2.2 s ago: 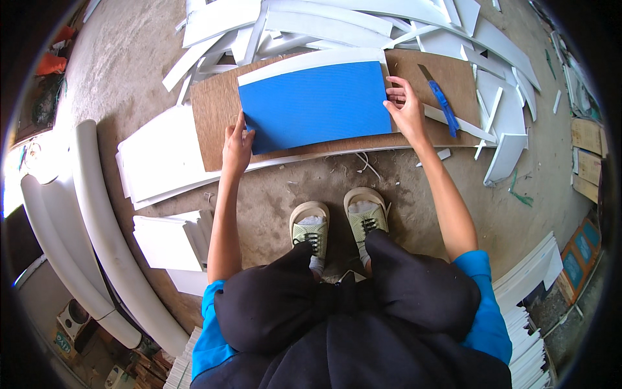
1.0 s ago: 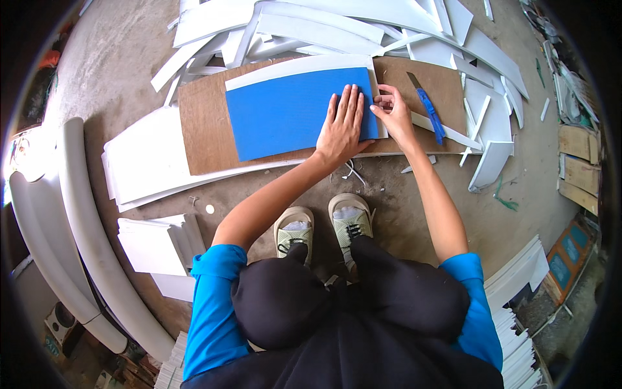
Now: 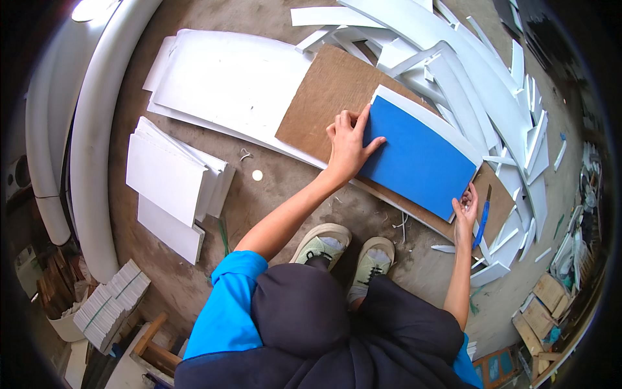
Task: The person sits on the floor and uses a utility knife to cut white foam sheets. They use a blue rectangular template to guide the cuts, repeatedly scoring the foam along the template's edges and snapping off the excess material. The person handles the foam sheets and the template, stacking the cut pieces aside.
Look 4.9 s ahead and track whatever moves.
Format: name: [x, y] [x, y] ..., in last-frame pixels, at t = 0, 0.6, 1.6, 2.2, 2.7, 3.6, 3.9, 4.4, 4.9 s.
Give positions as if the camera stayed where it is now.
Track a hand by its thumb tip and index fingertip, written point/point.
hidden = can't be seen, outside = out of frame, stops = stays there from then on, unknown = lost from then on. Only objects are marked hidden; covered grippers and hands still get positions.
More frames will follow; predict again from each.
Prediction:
blue rectangular template: [416, 158] [410, 156] [410, 156] [408, 154] [426, 166] [404, 174] stops
blue utility knife: [483, 218] [483, 218] [483, 218] [483, 218] [479, 206] [475, 223] [469, 218] [459, 214] [463, 182]
left hand: [382, 141]/[370, 105] [355, 171]/[351, 145] [344, 165]/[346, 155] [332, 153]/[340, 140] [441, 177]/[459, 162] [445, 178]/[455, 171] stops
right hand: [452, 199]/[469, 182] [454, 198]/[470, 182] [455, 197]/[471, 180] [452, 193]/[468, 178] [471, 223]/[484, 219] [471, 232]/[465, 219] [474, 218]/[455, 225] [460, 215]/[454, 209] [460, 192]/[459, 193]

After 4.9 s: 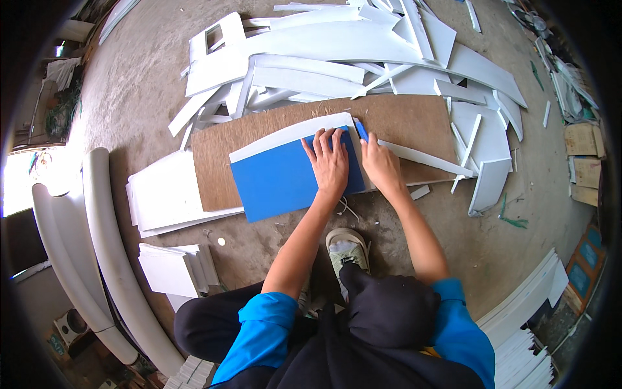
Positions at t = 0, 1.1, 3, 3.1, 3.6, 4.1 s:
blue rectangular template: [294, 174] [296, 173] [291, 153] [291, 154] [292, 155] [286, 157]
blue utility knife: [362, 131] [366, 184] [341, 98] [340, 98] [364, 159] [372, 160]
left hand: [343, 146]/[340, 129] [344, 148]/[343, 135] [340, 136]/[335, 113] [340, 136]/[335, 113] [341, 133]/[336, 112] [336, 134]/[332, 110]
right hand: [364, 142]/[371, 143] [370, 195]/[375, 194] [345, 107]/[351, 105] [344, 107]/[350, 105] [368, 167]/[372, 164] [375, 168]/[380, 170]

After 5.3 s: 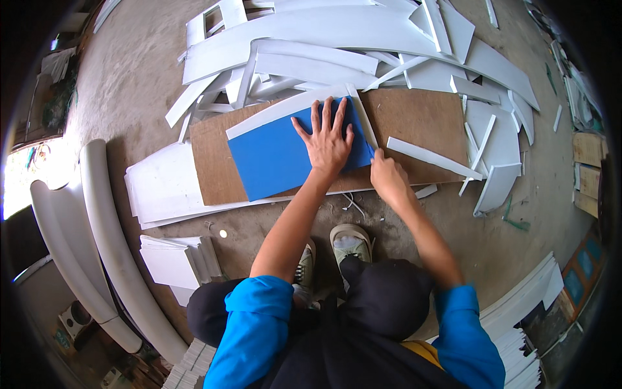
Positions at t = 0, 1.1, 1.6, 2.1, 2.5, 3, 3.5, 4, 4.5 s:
blue rectangular template: [295, 150] [296, 150] [296, 148] [294, 146] [300, 147] [304, 157] [294, 208] [284, 173] [283, 161]
white foam sheet: [285, 107] [285, 107] [285, 107] [285, 107] [314, 97] [322, 100] [288, 168] [216, 172] [222, 161]
blue utility knife: [371, 152] [351, 89] [373, 157] [396, 174] [382, 109] [391, 125] [379, 165] [388, 130] [366, 140]
left hand: [349, 127]/[344, 100] [351, 128]/[341, 101] [350, 126]/[339, 98] [345, 127]/[325, 95] [328, 127]/[308, 83] [322, 148]/[310, 90] [301, 204]/[279, 127] [310, 153]/[287, 106] [304, 144]/[288, 100]
right hand: [376, 161]/[380, 160] [356, 101]/[362, 100] [379, 167]/[382, 165] [394, 175]/[397, 177] [369, 110]/[377, 110] [373, 132]/[378, 122] [369, 180]/[365, 161] [374, 142]/[384, 128] [368, 160]/[376, 145]

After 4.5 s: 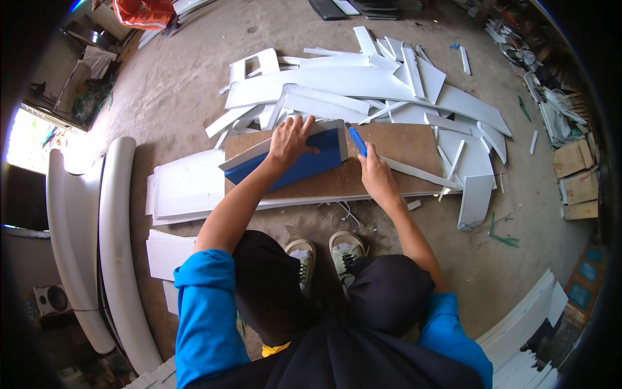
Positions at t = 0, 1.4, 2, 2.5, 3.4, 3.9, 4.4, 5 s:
blue rectangular template: [299, 164] [301, 165] [299, 163] [301, 156] [306, 207] stops
white foam sheet: [259, 149] [261, 150] [259, 148] [258, 144] [269, 148] [267, 143] [267, 140] [318, 144]
blue utility knife: [359, 142] [346, 133] [349, 140] [348, 137] [346, 133] [342, 147] [350, 157] [379, 123]
left hand: [316, 153]/[309, 119] [318, 153]/[311, 122] [316, 150]/[310, 120] [319, 128]/[310, 112] [328, 127]/[326, 117] [327, 134]/[328, 122] [327, 128]/[324, 118] [304, 114]/[298, 100]
right hand: [360, 155]/[366, 147] [349, 148]/[358, 141] [351, 153]/[360, 146] [350, 150]/[358, 145] [346, 141]/[354, 147] [343, 157]/[349, 162] [352, 161]/[358, 169] [360, 127]/[371, 124]

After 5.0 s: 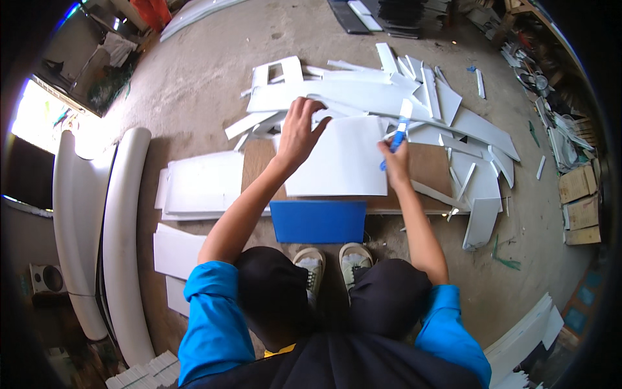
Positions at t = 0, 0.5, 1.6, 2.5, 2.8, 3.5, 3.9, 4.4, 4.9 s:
blue rectangular template: [318, 222] [316, 223] [297, 172] [299, 181] [300, 182] [302, 177] [302, 168] [302, 179] [300, 184]
white foam sheet: [338, 159] [369, 174] [300, 148] [300, 148] [300, 148] [298, 146] [300, 151] [300, 144] [298, 152]
blue utility knife: [397, 142] [434, 191] [412, 163] [405, 172] stops
left hand: [327, 128]/[323, 113] [310, 220]/[307, 200] [284, 185]/[290, 176] [255, 177]/[251, 166] [257, 183]/[253, 171] [261, 177]/[252, 170] [255, 176]/[246, 162] [257, 184]/[249, 172] [258, 193]/[251, 185]
right hand: [376, 144]/[387, 142] [424, 186]/[431, 186] [400, 167]/[414, 157] [349, 187]/[357, 171] [352, 189]/[359, 172] [354, 175]/[363, 160] [358, 171]/[370, 154] [350, 170]/[356, 163] [351, 182]/[358, 168]

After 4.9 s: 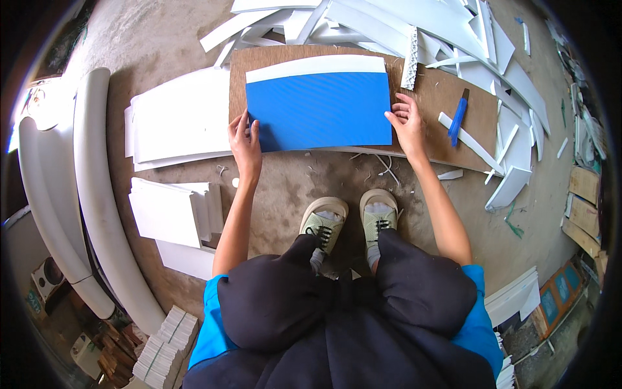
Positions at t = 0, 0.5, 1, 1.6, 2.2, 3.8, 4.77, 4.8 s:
blue rectangular template: [319, 110] [319, 104] [320, 105] [321, 108] [321, 109] [319, 112] [337, 97] [341, 96]
white foam sheet: [316, 64] [312, 61] [312, 61] [311, 65] [311, 65] [310, 68] [369, 74] [372, 78]
left hand: [256, 121]/[246, 110] [254, 118]/[243, 106] [258, 128]/[244, 113] [265, 134]/[249, 118] [277, 158]/[253, 124] [348, 125]/[324, 90] [307, 53]/[295, 29] [313, 59]/[301, 34]
right hand: [387, 113]/[398, 96] [389, 106]/[398, 85] [390, 108]/[399, 84] [388, 113]/[401, 91] [392, 113]/[402, 91] [390, 107]/[405, 86] [390, 142]/[402, 117] [407, 136]/[421, 114]

